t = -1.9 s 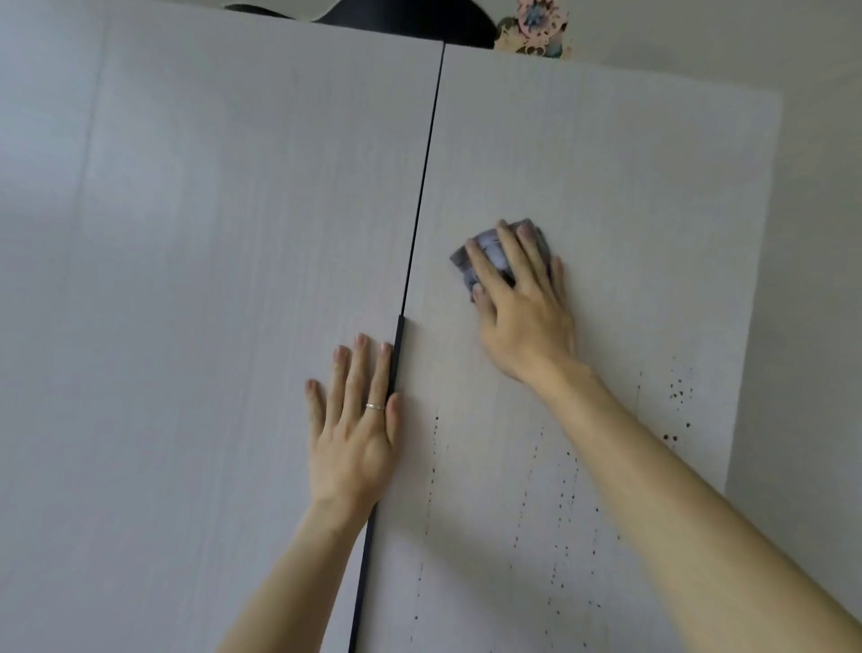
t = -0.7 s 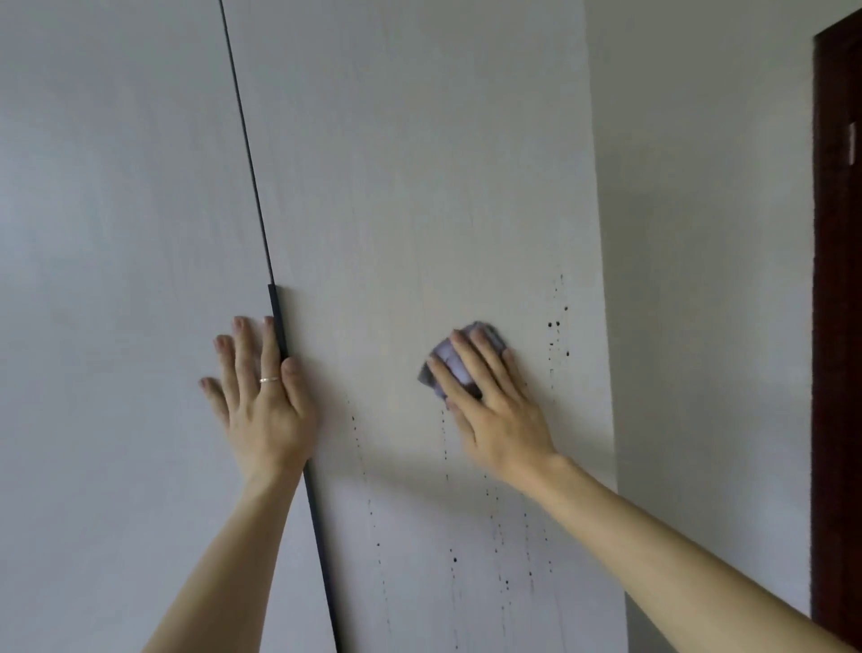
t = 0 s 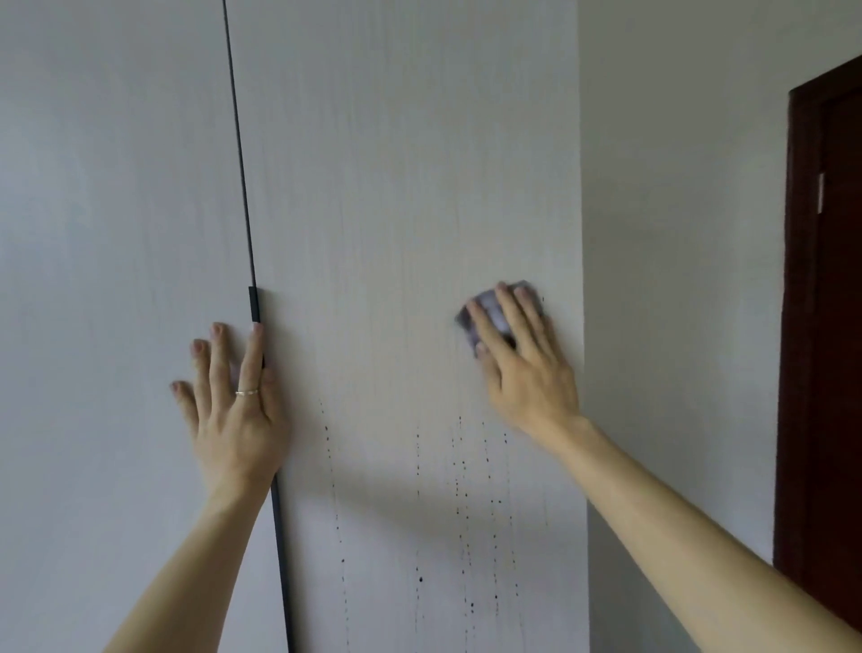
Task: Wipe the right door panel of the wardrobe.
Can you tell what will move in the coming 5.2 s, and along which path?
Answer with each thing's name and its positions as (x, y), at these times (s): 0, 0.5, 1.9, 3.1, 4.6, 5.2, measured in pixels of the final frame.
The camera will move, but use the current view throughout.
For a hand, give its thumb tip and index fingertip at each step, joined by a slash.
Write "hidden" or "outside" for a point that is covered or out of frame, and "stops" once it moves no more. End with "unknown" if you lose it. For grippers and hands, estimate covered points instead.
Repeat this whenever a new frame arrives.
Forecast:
purple-gray cleaning cloth: (500, 318) (527, 396) (451, 294) (330, 294) (445, 343) (488, 283)
left hand: (258, 377)/(247, 327) (257, 377)/(248, 328) (271, 450)/(256, 403) (274, 478)/(257, 430) (290, 444)/(278, 398) (289, 445)/(275, 398)
right hand: (487, 341)/(481, 300) (510, 416)/(509, 377) (431, 322)/(434, 278) (315, 326)/(313, 283) (425, 366)/(430, 325) (465, 299)/(477, 264)

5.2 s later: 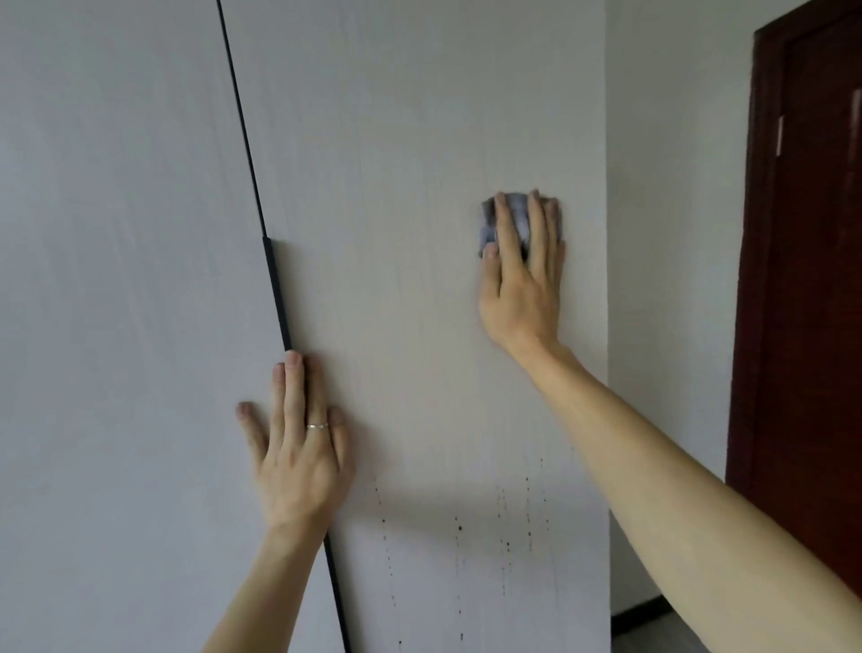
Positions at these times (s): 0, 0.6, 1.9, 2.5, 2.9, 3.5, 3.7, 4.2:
purple-gray cleaning cloth: (519, 225) (587, 314) (470, 406) (394, 524) (533, 489) (576, 504) (390, 551) (537, 474)
left hand: (321, 410)/(299, 362) (319, 412)/(298, 362) (317, 497)/(290, 452) (314, 501)/(289, 454) stops
right hand: (496, 242)/(504, 205) (566, 329)/(579, 292) (449, 427)/(456, 391) (407, 551)/(363, 522) (510, 491)/(534, 463) (554, 502)/(576, 479) (379, 579)/(367, 538) (514, 478)/(540, 456)

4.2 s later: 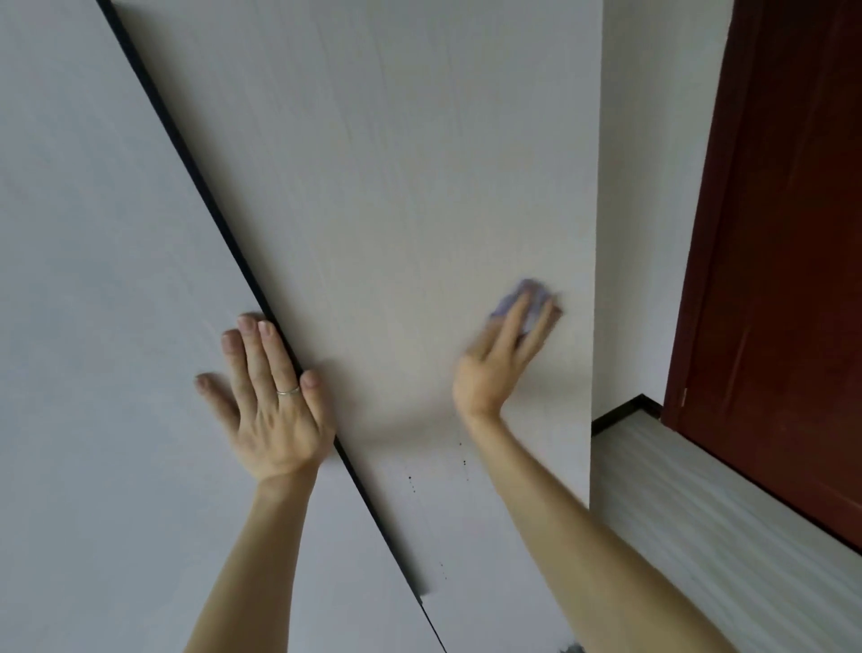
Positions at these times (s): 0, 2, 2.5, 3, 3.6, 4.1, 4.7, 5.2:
purple-gray cleaning cloth: (525, 308) hidden hidden (428, 475) (486, 455) (444, 478) (444, 484) (456, 493)

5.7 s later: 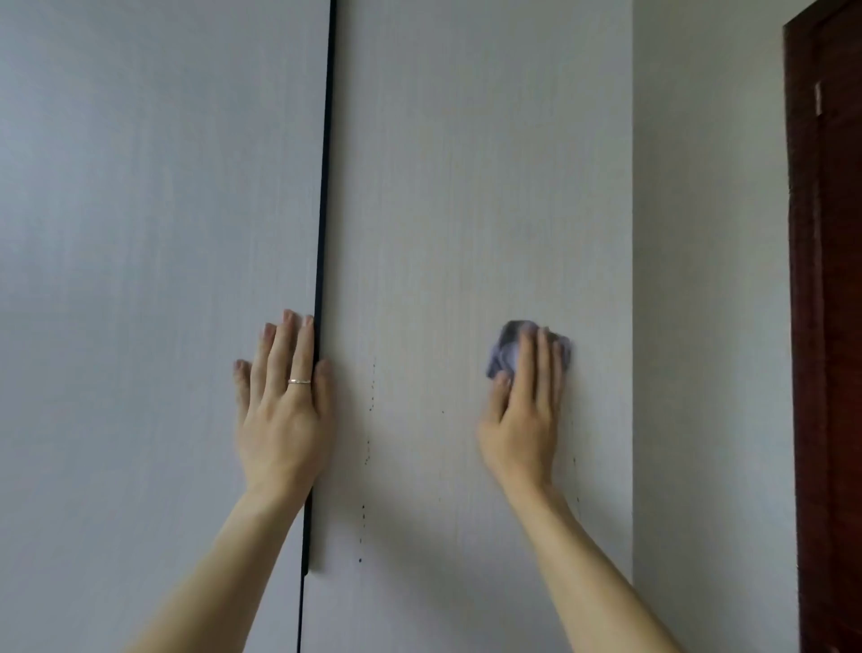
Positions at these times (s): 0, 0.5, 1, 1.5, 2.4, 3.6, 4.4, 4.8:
purple-gray cleaning cloth: (528, 351) (412, 334) (356, 354) (357, 396) (557, 433) (591, 523) (500, 511) (467, 433)
left hand: (312, 364)/(298, 319) (314, 363)/(298, 316) (312, 391)/(294, 345) (306, 417)/(293, 369) (299, 439)/(289, 371) (303, 472)/(289, 418) (307, 495)/(290, 438) (304, 506)/(288, 448)
right hand: (509, 375)/(533, 337) (415, 355)/(400, 318) (348, 387)/(336, 351) (367, 418)/(343, 397) (542, 459)/(539, 419) (573, 547)/(567, 505) (506, 553)/(479, 506) (464, 470)/(446, 426)

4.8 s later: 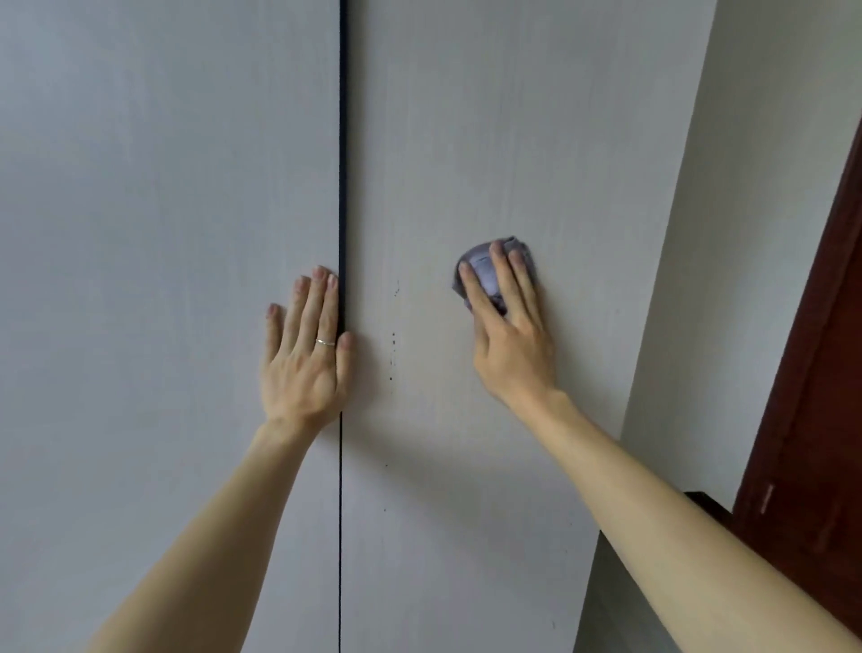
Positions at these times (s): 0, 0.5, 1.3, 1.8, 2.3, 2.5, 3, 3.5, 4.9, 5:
purple-gray cleaning cloth: (493, 273) (461, 259) (415, 283) (425, 376) (538, 413) (612, 273) (607, 358) (617, 328) (496, 402) (465, 451)
left hand: (338, 330)/(320, 277) (338, 333)/(323, 282) (335, 335)/(321, 286) (331, 337)/(317, 288) (335, 338)/(317, 288) (336, 339)/(315, 287) (338, 341)/(316, 290) (340, 340)/(316, 291) (324, 459)/(310, 415) (323, 460)/(310, 416)
right hand: (487, 308)/(473, 265) (456, 293)/(439, 252) (437, 311)/(392, 284) (449, 397)/(402, 376) (550, 448)/(518, 405) (590, 296)/(595, 255) (587, 380)/(590, 340) (597, 348)/(601, 309) (495, 430)/(480, 394) (470, 478)/(444, 441)

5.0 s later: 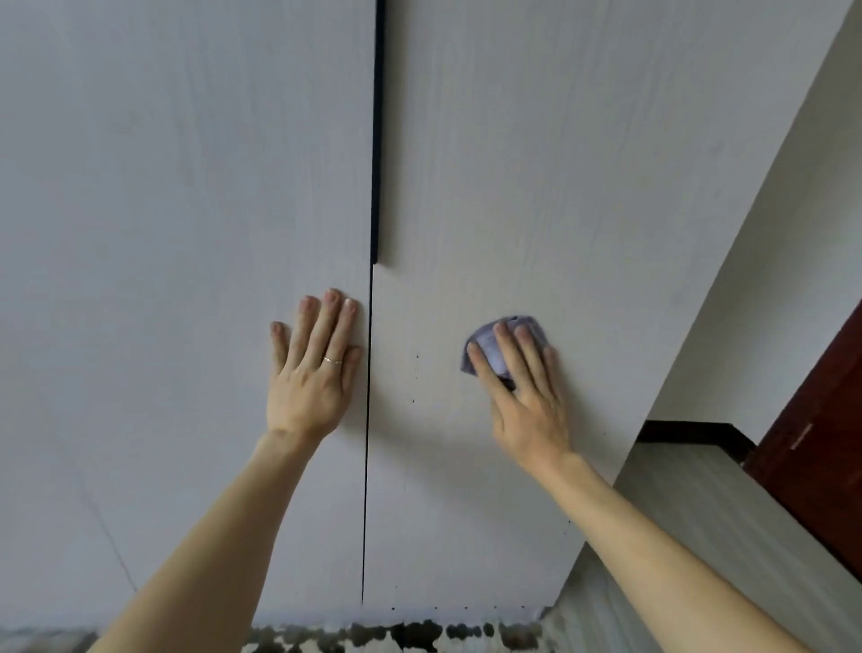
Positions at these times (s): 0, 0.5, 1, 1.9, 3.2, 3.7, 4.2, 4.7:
purple-gray cleaning cloth: (504, 350) (430, 370) (419, 391) (412, 393) (546, 426) (591, 399) (597, 449) (505, 431)
left hand: (351, 345)/(338, 298) (342, 396)/(335, 353) (329, 420)/(325, 378) (327, 421)/(323, 382) (367, 460)/(366, 414) (392, 443)/(380, 402) (405, 450)/(380, 405) (379, 462)/(366, 414)
right hand: (506, 379)/(481, 338) (444, 396)/(405, 363) (431, 415)/(393, 386) (420, 417)/(388, 387) (533, 450)/(535, 413) (578, 423)/(580, 388) (574, 464)/(587, 432) (508, 466)/(494, 425)

